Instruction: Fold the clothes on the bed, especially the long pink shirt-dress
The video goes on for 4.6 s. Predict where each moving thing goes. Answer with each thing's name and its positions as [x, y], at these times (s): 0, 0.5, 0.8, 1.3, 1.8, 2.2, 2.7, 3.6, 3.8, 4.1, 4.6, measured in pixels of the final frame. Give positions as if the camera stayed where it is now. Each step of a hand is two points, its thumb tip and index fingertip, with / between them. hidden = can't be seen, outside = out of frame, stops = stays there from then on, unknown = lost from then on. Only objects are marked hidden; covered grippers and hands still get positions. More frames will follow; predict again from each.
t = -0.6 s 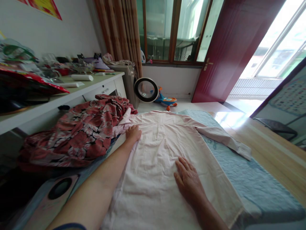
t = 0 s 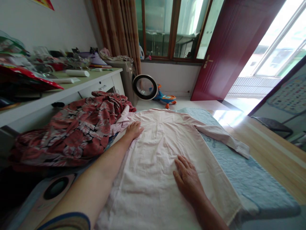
pale pink long-sleeved shirt-dress: [164, 153] [164, 153] [164, 153] [164, 153] [164, 153] [157, 158] [159, 160] [158, 158] [157, 159] [156, 158] [152, 157]
left hand: [143, 129]/[141, 123] [139, 154]/[139, 144] [131, 183]/[133, 166] [116, 191]/[116, 173] [137, 194]/[144, 178] [189, 197]/[190, 180] [204, 201]/[200, 180] [214, 202]/[215, 185] [212, 193]/[214, 181] [184, 147]/[183, 143] [184, 152]/[178, 143]
right hand: [176, 172]/[174, 160] [175, 171]/[175, 160] [176, 171]/[175, 161] [177, 185]/[176, 172] [202, 193]/[197, 183] [225, 183]/[226, 170] [228, 180]/[230, 185] [236, 156]/[231, 150] [237, 151]/[233, 143] [199, 154]/[193, 142] [221, 173]/[219, 166]

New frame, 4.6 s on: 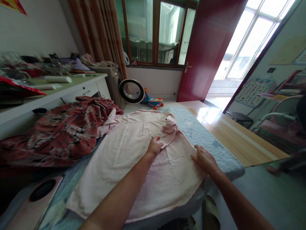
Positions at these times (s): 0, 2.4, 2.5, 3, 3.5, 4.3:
pale pink long-sleeved shirt-dress: [140, 151] hidden [133, 152] [132, 153] stops
right hand: [194, 155]/[194, 150] [173, 183]/[169, 176] [181, 177]/[177, 173] [182, 196]/[182, 176] [188, 197]/[181, 186] [186, 200]/[182, 203]

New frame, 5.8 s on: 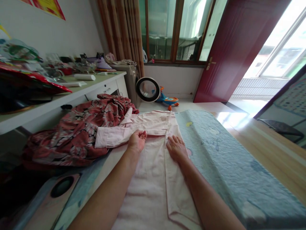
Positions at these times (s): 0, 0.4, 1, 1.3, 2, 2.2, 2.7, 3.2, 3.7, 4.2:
pale pink long-sleeved shirt-dress: [148, 157] [149, 154] [147, 151] [148, 150] [147, 147] [146, 147] [146, 148] [146, 151] [144, 156] [144, 158]
left hand: [142, 132]/[140, 130] [144, 136]/[142, 133] [160, 133]/[162, 129] [164, 136]/[165, 132] [164, 136]/[169, 133] [164, 136]/[168, 133] [157, 132]/[160, 130] [155, 133]/[158, 132] [143, 139]/[148, 136] [104, 137]/[105, 124]
right hand: [168, 144]/[168, 138] [166, 145]/[167, 139] [165, 129]/[167, 125] [165, 128]/[167, 126] [168, 118]/[170, 116] [169, 118]/[171, 116] [164, 121]/[165, 118] [165, 130]/[165, 127] [159, 140]/[161, 133] [160, 139]/[163, 131]

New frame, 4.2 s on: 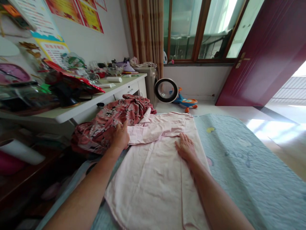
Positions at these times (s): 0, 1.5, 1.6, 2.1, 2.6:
pale pink long-sleeved shirt-dress: [160, 158] [168, 158] [167, 157] [166, 159] [168, 155]
left hand: [126, 133]/[127, 121] [176, 146]/[179, 145] [186, 165]/[192, 166] [170, 147]/[174, 143] [171, 134]/[170, 133]
right hand: [177, 142]/[180, 134] [190, 132]/[187, 133] [191, 132]/[188, 134] [188, 140]/[187, 135] [196, 141]/[194, 139]

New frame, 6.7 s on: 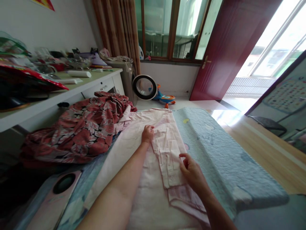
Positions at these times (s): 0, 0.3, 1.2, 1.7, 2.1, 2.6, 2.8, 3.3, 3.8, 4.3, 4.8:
left hand: [152, 130]/[154, 128] [151, 129]/[153, 127] [158, 136]/[159, 129] [170, 154]/[168, 144] [165, 152]/[165, 145] [161, 150]/[161, 147] [165, 140]/[166, 138] [169, 138]/[169, 133] [171, 141]/[168, 132] [173, 142]/[168, 132] [170, 140]/[168, 132]
right hand: [181, 163]/[178, 158] [189, 171]/[187, 165] [190, 186]/[185, 179] [173, 151]/[171, 145] [176, 147]/[173, 147] [171, 144]/[171, 137] [171, 144]/[170, 137] [173, 145]/[174, 138] [173, 135]/[171, 131] [171, 132]/[169, 129] [173, 136]/[170, 133]

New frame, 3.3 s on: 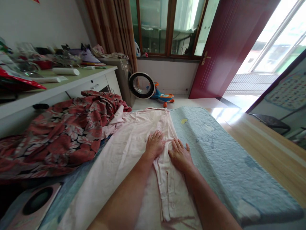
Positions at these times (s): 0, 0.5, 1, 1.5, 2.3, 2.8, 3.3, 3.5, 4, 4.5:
pale pink long-sleeved shirt-dress: [143, 157] [143, 157] [143, 157] [143, 157] [141, 156] [142, 156] [143, 157] [142, 160] [141, 164] [139, 165]
left hand: [165, 141]/[165, 135] [167, 144]/[164, 135] [169, 146]/[164, 134] [166, 144]/[164, 135] [166, 136]/[168, 133] [169, 135]/[170, 132] [172, 139]/[171, 133] [173, 151]/[173, 142] [173, 199]/[174, 181] [172, 201]/[170, 178]
right hand: [169, 150]/[170, 142] [169, 137]/[167, 133] [167, 135]/[165, 131] [169, 139]/[166, 135] [173, 146]/[169, 141] [180, 164]/[177, 166] [185, 205]/[183, 207] [190, 219]/[183, 211] [190, 219]/[188, 225] [188, 198]/[179, 193]

